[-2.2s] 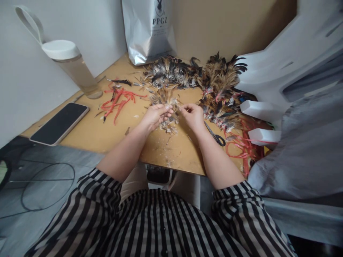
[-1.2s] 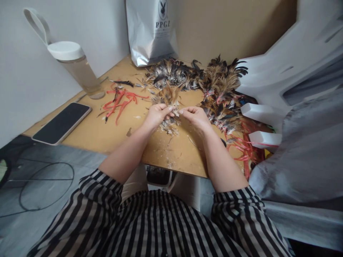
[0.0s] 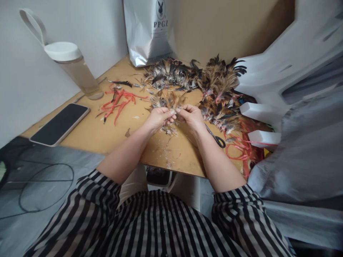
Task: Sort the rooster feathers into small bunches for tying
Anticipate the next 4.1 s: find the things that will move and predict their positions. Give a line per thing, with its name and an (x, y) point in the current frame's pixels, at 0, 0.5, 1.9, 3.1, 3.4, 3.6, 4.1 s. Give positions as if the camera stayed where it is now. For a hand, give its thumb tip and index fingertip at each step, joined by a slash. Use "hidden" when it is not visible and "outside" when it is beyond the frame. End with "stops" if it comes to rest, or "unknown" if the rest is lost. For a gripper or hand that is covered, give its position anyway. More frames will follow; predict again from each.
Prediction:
small bunch of brown feathers: (173, 102) (169, 99) (170, 99) (165, 99) (166, 101) (167, 100) (172, 102)
left hand: (177, 112)/(175, 116) (174, 110)/(173, 112) (174, 110)/(173, 113) (170, 109)/(171, 110) (172, 111)/(172, 111) (174, 112)/(173, 113) (176, 113)/(176, 116)
right hand: (176, 108)/(181, 112) (184, 105)/(185, 107) (180, 113)/(178, 114) (176, 112)/(177, 107) (172, 115)/(174, 111) (173, 115)/(174, 112) (177, 109)/(178, 110)

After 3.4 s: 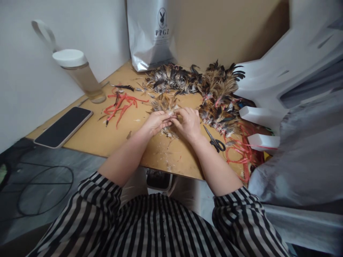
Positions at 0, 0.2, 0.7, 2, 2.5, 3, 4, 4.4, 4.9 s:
left hand: (173, 115)/(173, 115) (174, 115)/(173, 117) (177, 117)/(176, 120) (171, 111)/(172, 112) (175, 117)/(177, 117) (176, 115)/(178, 117) (176, 116)/(177, 119) (177, 117)/(177, 121) (175, 114)/(175, 117)
right hand: (173, 119)/(174, 115) (173, 118)/(175, 116) (177, 113)/(179, 114) (184, 113)/(184, 114) (180, 112)/(180, 112) (179, 112)/(178, 114) (177, 112)/(178, 113) (177, 113)/(177, 115) (179, 114)/(179, 116)

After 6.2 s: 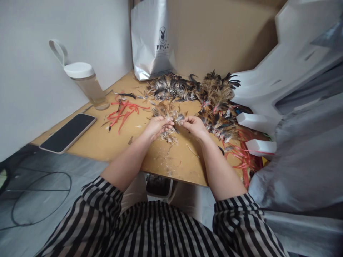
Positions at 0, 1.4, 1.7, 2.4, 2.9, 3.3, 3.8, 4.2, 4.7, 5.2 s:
small bunch of brown feathers: (167, 111) (172, 115) (169, 113) (171, 114) (169, 113) (173, 114) (175, 116) (180, 115) (180, 116) (170, 112)
left hand: (172, 119)/(173, 120) (175, 123)/(174, 127) (174, 121)/(173, 124) (177, 122)/(174, 126) (177, 122)/(175, 126) (179, 125)/(177, 130) (179, 127)/(177, 133) (178, 127)/(180, 128) (178, 127)/(178, 130) (175, 121)/(176, 122)
right hand: (180, 123)/(182, 124) (177, 123)/(178, 124) (179, 121)/(179, 122) (177, 122)/(177, 122) (176, 122)/(176, 121) (177, 122)/(178, 123) (175, 125)/(177, 126) (177, 121)/(177, 122) (176, 122)/(178, 124) (173, 126)/(174, 122)

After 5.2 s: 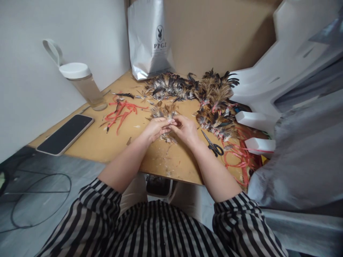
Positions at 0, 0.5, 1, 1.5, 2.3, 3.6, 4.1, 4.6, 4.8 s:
small bunch of brown feathers: (168, 112) (164, 109) (163, 108) (170, 113) (174, 113) (162, 107) (163, 108) (169, 112) (171, 113)
black-tipped feather: hidden hidden (174, 126) (179, 114) (181, 112) (167, 108) (169, 109) (174, 113) (178, 113)
left hand: (173, 121)/(174, 121) (170, 117)/(171, 118) (169, 116)/(171, 118) (173, 121)/(174, 124) (175, 124)/(174, 127) (167, 115)/(167, 118) (168, 116)/(168, 119) (173, 120)/(172, 123) (175, 123)/(175, 126)
right hand: (171, 125)/(172, 121) (177, 123)/(178, 120) (178, 131)/(178, 132) (176, 120)/(179, 122) (175, 119)/(180, 124) (179, 127)/(179, 128) (178, 129)/(178, 130) (176, 121)/(181, 123) (175, 120)/(180, 123)

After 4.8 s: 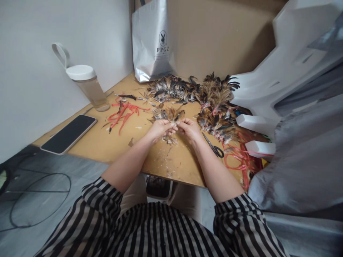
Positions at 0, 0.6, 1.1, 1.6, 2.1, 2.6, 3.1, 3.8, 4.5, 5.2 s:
small bunch of brown feathers: (173, 115) (174, 115) (166, 109) (166, 109) (167, 111) (166, 112) (168, 112) (172, 115) (171, 115) (167, 112)
pale cream feather: hidden hidden hidden (167, 136) (180, 117) (174, 123) (180, 117) (178, 119) (176, 119) (173, 116)
left hand: (176, 125)/(176, 128) (176, 125)/(175, 128) (170, 119)/(170, 122) (171, 119)/(170, 123) (173, 121)/(172, 124) (172, 122)/(172, 124) (174, 121)/(174, 124) (177, 125)/(176, 128) (176, 125)/(174, 128) (174, 122)/(172, 125)
right hand: (177, 121)/(181, 125) (176, 122)/(180, 125) (175, 138)/(176, 138) (169, 138)/(170, 140) (184, 118)/(185, 118) (175, 125)/(176, 126) (178, 120)/(178, 123) (177, 124)/(179, 125) (176, 125)/(178, 125) (179, 125)/(182, 127)

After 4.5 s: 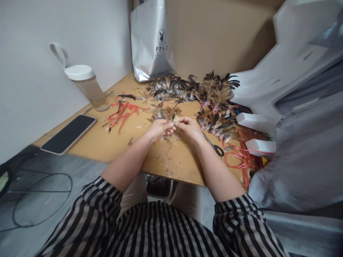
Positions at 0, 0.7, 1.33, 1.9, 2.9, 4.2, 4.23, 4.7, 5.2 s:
small bunch of brown feathers: (170, 114) (166, 111) (171, 115) (173, 114) (166, 108) (171, 111) stops
right hand: (176, 124)/(177, 124) (179, 124)/(181, 126) (176, 120)/(180, 123) (176, 121)/(181, 124) (172, 138)/(172, 139) (177, 119)/(178, 122) (177, 119)/(178, 122) (179, 117)/(179, 120) (176, 119)/(177, 121)

